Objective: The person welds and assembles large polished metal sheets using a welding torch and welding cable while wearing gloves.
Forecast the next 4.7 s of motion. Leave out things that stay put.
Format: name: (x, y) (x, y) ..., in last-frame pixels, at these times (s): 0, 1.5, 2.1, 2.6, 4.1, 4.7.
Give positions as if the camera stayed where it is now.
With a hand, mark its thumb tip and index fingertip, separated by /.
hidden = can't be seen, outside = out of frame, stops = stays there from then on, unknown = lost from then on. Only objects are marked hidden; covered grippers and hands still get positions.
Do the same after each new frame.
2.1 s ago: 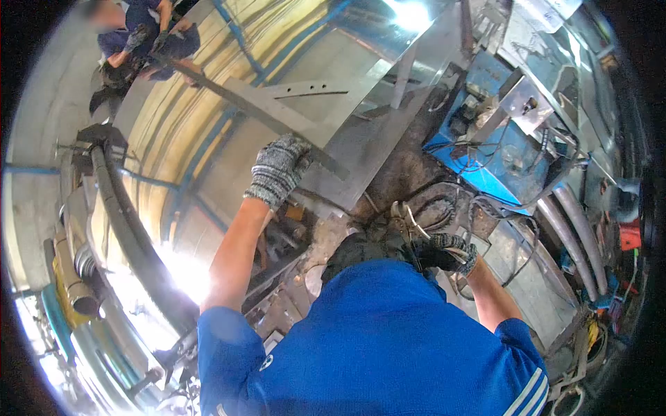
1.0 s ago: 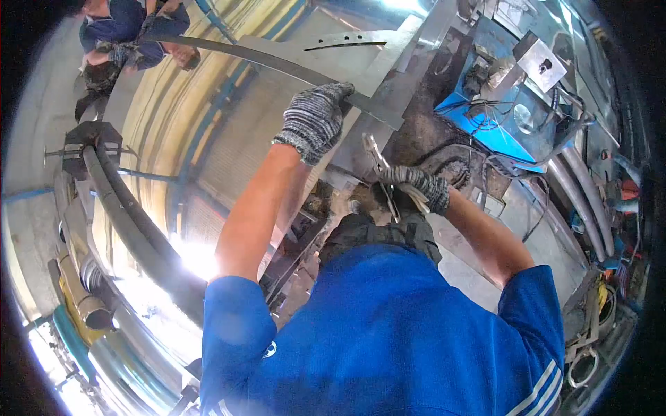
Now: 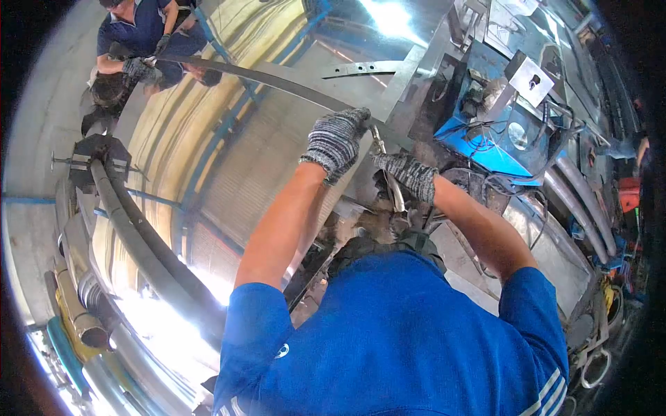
silver locking pliers: (387, 166) (374, 148) (379, 151) (386, 170) stops
triangular metal square: (354, 79) (354, 79) (354, 79) (354, 79) (518, 195) (533, 138)
left hand: (365, 128)/(364, 114) (404, 190)/(409, 201) (411, 218)/(415, 204) (402, 202)/(409, 203) (364, 229)/(365, 228) (415, 235)/(412, 232)
right hand: (376, 158)/(377, 173) (357, 156)/(361, 156) (383, 161)/(389, 160) (383, 165)/(383, 157) (526, 219)/(523, 215) (526, 146)/(528, 148)

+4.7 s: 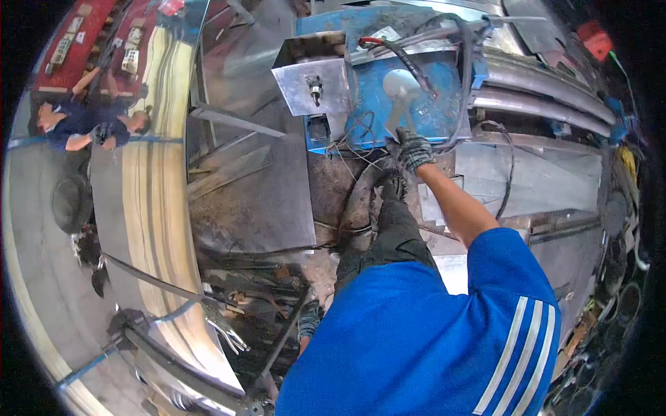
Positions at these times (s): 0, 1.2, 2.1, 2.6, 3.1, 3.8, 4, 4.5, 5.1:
triangular metal square: (400, 109) (403, 125) (403, 125) (403, 125) hidden hidden hidden hidden hidden
black torch with red-taped cable: (414, 71) (419, 28) (367, 348) (305, 384) (313, 414) (302, 368) (307, 404) (299, 394) (277, 360)
left hand: (321, 303)/(320, 299) (350, 293)/(350, 293) (350, 309)/(355, 310) (347, 359)/(346, 347) outside/(295, 406) outside outside (329, 392)/(327, 384) (314, 377)/(301, 363)
right hand: (388, 140)/(398, 132) outside (440, 350)/(379, 327) (287, 379)/(286, 377) (328, 394)/(318, 384) (278, 230)/(266, 222) (261, 294)/(249, 290) (317, 396)/(304, 392) (296, 354)/(294, 347)

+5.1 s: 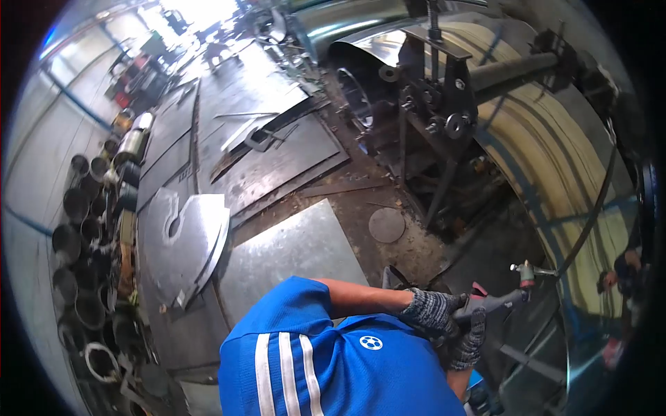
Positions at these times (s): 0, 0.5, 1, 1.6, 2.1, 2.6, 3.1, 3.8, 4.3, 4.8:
long flat metal straightedge: (593, 216) (593, 216) (593, 216) (593, 216) (593, 216) (593, 216) (593, 216) (588, 205) stops
black torch with red-taped cable: (491, 304) (549, 346) (557, 349) hidden hidden hidden hidden hidden hidden hidden
left hand: (454, 334)/(467, 319) (512, 390)/(516, 372) (482, 375)/(487, 361) (496, 379)/(508, 366) (465, 308)/(463, 297) (582, 254)/(577, 246) (634, 245)/(629, 232) (600, 222)/(605, 204) (601, 207)/(600, 188) (600, 199)/(599, 188)
right hand: (472, 315)/(470, 301) (549, 362)/(531, 329) (568, 357)/(547, 347) unknown

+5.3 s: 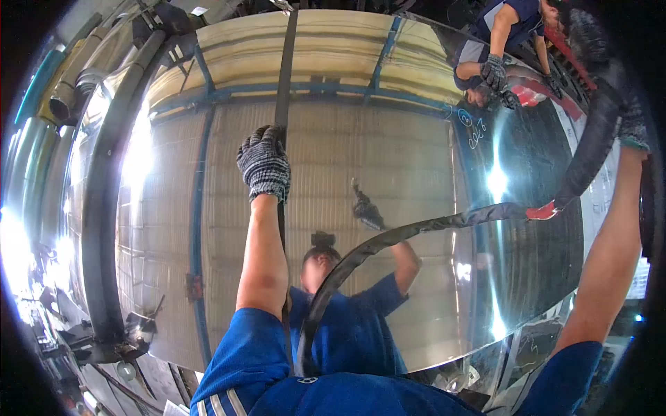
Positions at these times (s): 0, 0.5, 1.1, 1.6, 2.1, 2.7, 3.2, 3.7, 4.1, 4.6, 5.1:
long flat metal straightedge: (281, 166) (283, 165) (284, 132) stops
black torch with red-taped cable: (601, 114) (579, 36) (329, 13) (316, 34) (318, 42) (322, 42) (321, 44) (316, 44) stops
left hand: (279, 138)/(280, 129) (276, 142)/(277, 131) (275, 158)/(273, 143) (274, 154)/(272, 140) (274, 156)/(274, 144) stops

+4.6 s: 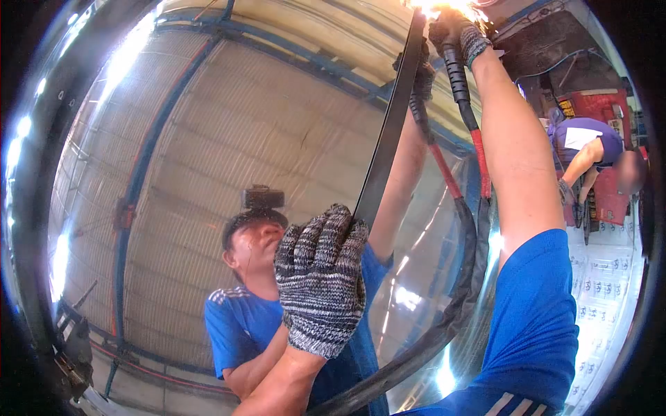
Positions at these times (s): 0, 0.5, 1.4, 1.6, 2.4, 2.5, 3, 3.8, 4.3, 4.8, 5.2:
long flat metal straightedge: (371, 196) (371, 194) (379, 208) (382, 210) (384, 213) (385, 218) (387, 215) (384, 221) (380, 225) (382, 227) (380, 236)
black torch with red-taped cable: (453, 60) (446, 60) (445, 72) (443, 76) (446, 90) (447, 92) (448, 102) (446, 121) (443, 148) (438, 170) (431, 196)
left hand: (354, 258)/(361, 226) (352, 258)/(360, 223) (356, 272)/(370, 235) (361, 273)/(367, 236) (358, 274)/(369, 238) (358, 276)/(371, 240) (359, 274)/(371, 237) (362, 268)/(378, 232) (357, 270)/(369, 235) (360, 263)/(370, 238) (363, 262)/(370, 241)
right hand: (445, 4)/(434, 12) (449, 4)/(433, 13) (455, 6)/(431, 26) (456, 13)/(432, 31) (466, 20)/(445, 47) (466, 23)/(443, 48) (475, 28)/(445, 57) (489, 48)/(438, 67) (488, 65)/(443, 98) (494, 82)/(441, 114) (497, 115)/(429, 134)

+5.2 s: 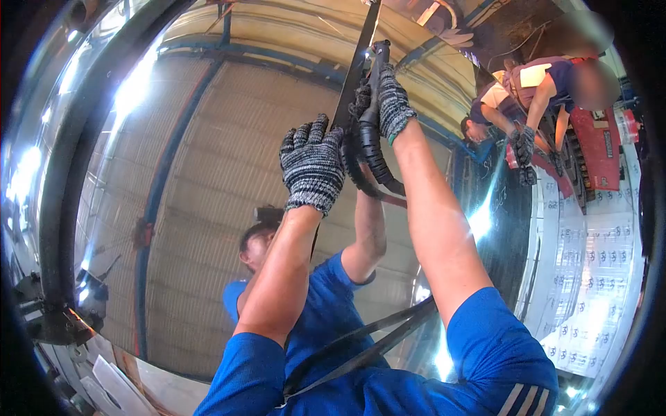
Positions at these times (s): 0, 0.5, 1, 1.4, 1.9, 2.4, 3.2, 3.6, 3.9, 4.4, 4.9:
long flat metal straightedge: (341, 125) (331, 161) (312, 215) (318, 226) (318, 236) (319, 235) (320, 237) (322, 236) (326, 235) (333, 227) (335, 221)
black torch with red-taped cable: (371, 106) (370, 124) (368, 141) (380, 135) (382, 138) (380, 137) (378, 144) stops
left hand: (335, 145)/(337, 131) (338, 145)/(338, 131) (337, 150)/(343, 132) (349, 159)/(354, 140) (351, 153)/(356, 138) (352, 155)/(359, 135) (353, 157)/(359, 137) (359, 157)/(367, 136) (360, 155)/(370, 129) (364, 152)/(368, 128) (374, 142)/(364, 124)
right hand: (386, 48)/(361, 74) (387, 64)/(358, 87) (401, 71)/(370, 96) (401, 63)/(370, 89) (410, 65)/(375, 94) (404, 67)/(367, 91) (410, 72)/(367, 90) (414, 73)/(369, 79) (411, 68)/(363, 82) (414, 70)/(367, 95) (406, 77)/(368, 96)

